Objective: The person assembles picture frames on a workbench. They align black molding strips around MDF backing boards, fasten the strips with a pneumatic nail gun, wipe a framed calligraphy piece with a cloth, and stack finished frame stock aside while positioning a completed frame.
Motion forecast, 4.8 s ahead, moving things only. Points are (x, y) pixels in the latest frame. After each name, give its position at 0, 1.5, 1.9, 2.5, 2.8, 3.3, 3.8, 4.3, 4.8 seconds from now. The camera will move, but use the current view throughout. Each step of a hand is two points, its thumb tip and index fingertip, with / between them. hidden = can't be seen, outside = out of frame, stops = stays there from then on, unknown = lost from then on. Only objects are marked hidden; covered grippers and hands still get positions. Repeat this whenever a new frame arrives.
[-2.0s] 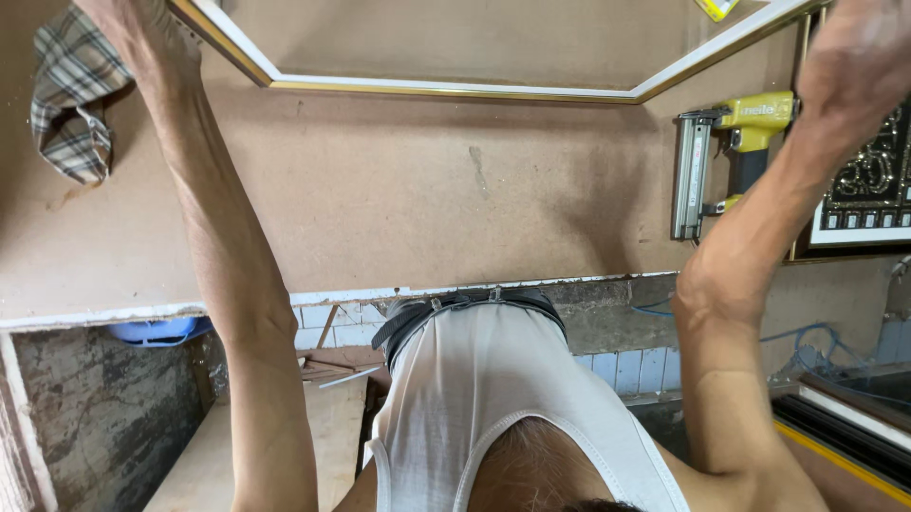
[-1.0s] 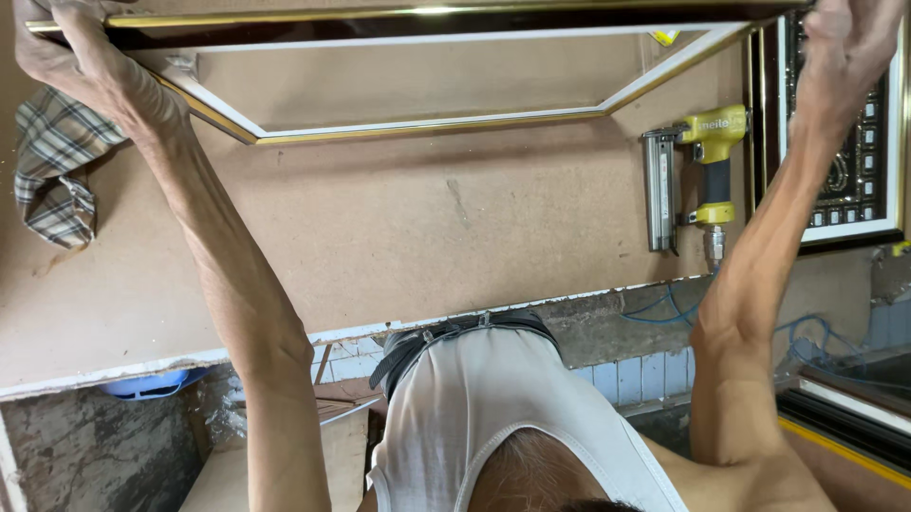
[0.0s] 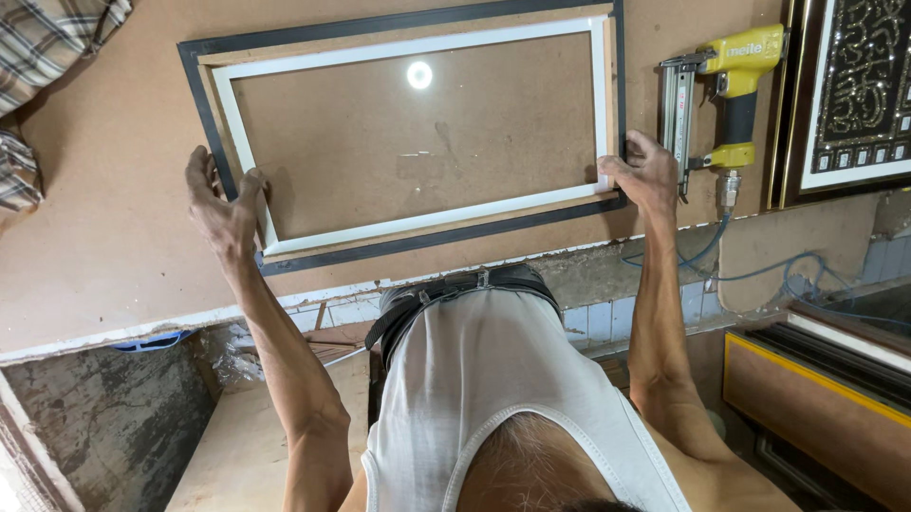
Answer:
plaid cloth: (36, 78) (527, 132) (518, 123) (344, 192) (465, 114) (519, 118) (551, 135) (585, 129) (580, 137)
left hand: (252, 178)/(198, 151) (242, 128)/(239, 129) (241, 138)/(229, 116) (240, 138)/(211, 113) (235, 147)/(208, 124) (243, 142)/(199, 120) (391, 166)/(348, 117) (580, 177)/(574, 164) (533, 136)/(506, 75)
right hand: (601, 164)/(632, 135) (527, 150)/(539, 106) (386, 168)/(374, 118) (344, 222)/(344, 163) (427, 168)/(451, 107) (446, 163)/(471, 107) (539, 178)/(560, 119) (602, 181)/(612, 129) (597, 184)/(608, 141)

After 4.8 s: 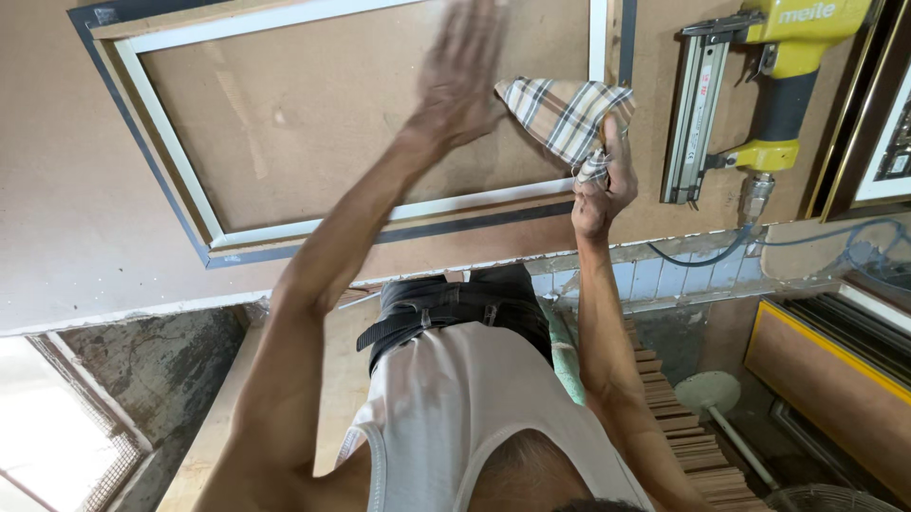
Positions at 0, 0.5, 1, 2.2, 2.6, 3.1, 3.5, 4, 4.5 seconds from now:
plaid cloth: (569, 121) (578, 119) (554, 95) (215, 113) (298, 207) (263, 183) (311, 153) (375, 113) outside
left hand: (526, 105)/(497, 23) (578, 149)/(573, 53) (287, 100)/(208, 65) unknown
right hand: (589, 177)/(613, 120) (584, 167)/(610, 105) (571, 143)/(601, 87) (246, 183)/(212, 87) (350, 254)/(317, 195) (309, 240)/(266, 168) unknown

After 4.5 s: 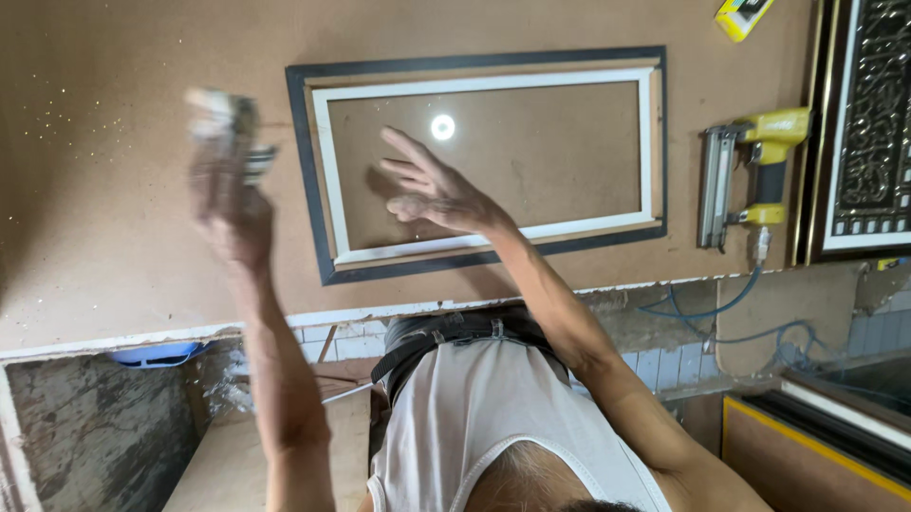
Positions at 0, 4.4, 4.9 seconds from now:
plaid cloth: (228, 131) (73, 118) (73, 118)
calligraphy panel with MDF back: hidden outside (464, 10)
left hand: (224, 170)/(235, 131) outside unknown

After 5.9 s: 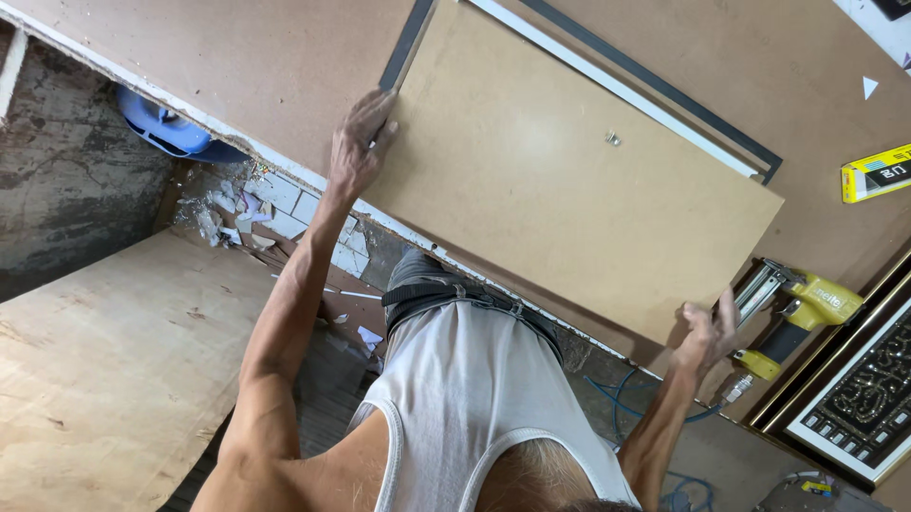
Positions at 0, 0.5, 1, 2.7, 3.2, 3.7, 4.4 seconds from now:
calligraphy panel with MDF back: (569, 178) (638, 231) (660, 200) (740, 158) (711, 148) (572, 182) (539, 203)
left hand: (395, 121)/(391, 91) (496, 179)/(485, 142) (433, 94)/(437, 71) (539, 79)/(524, 92) unknown
right hand: (696, 313)/(727, 284) (763, 378)/(771, 370) (762, 347)/(775, 328) (863, 316)/(861, 317) (797, 162)/(801, 152) (735, 264)/(764, 237) (684, 278)/(720, 252)

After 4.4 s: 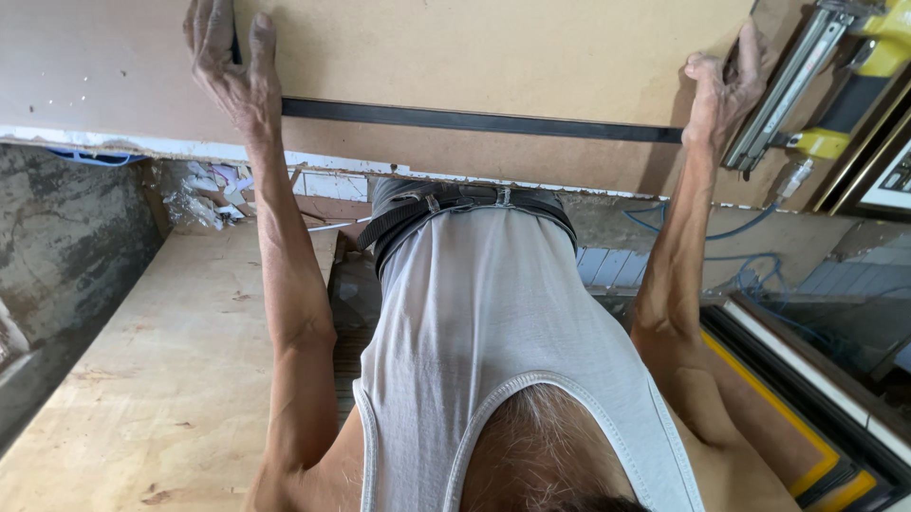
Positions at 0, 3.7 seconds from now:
calligraphy panel with MDF back: (491, 40) outside
left hand: (261, 16)/outside outside
right hand: (700, 58)/outside (653, 152)/(706, 99)

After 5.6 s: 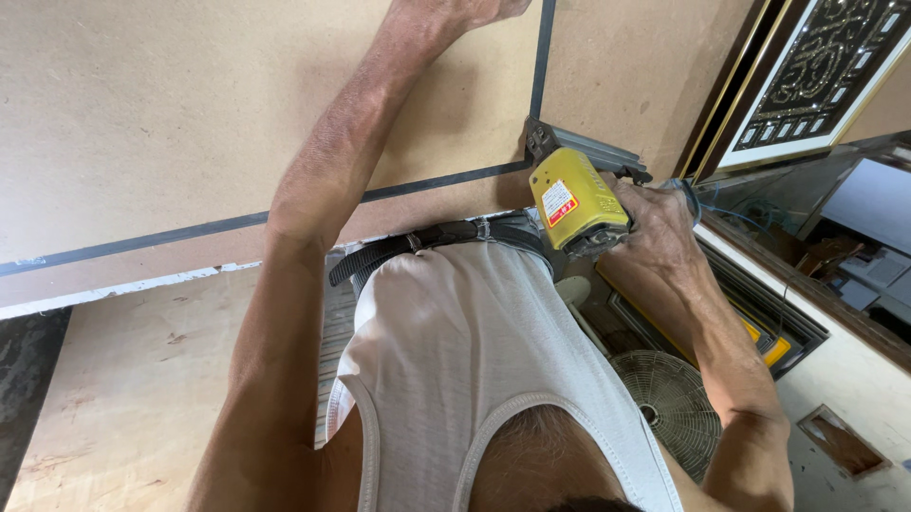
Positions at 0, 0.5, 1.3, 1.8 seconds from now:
yellow pneumatic nail gun: (581, 192) (583, 193) (617, 70) (631, 57)
right hand: (598, 224)/(601, 190) (600, 219)/(602, 175) (638, 123)/(652, 67) (644, 107)/(658, 57)

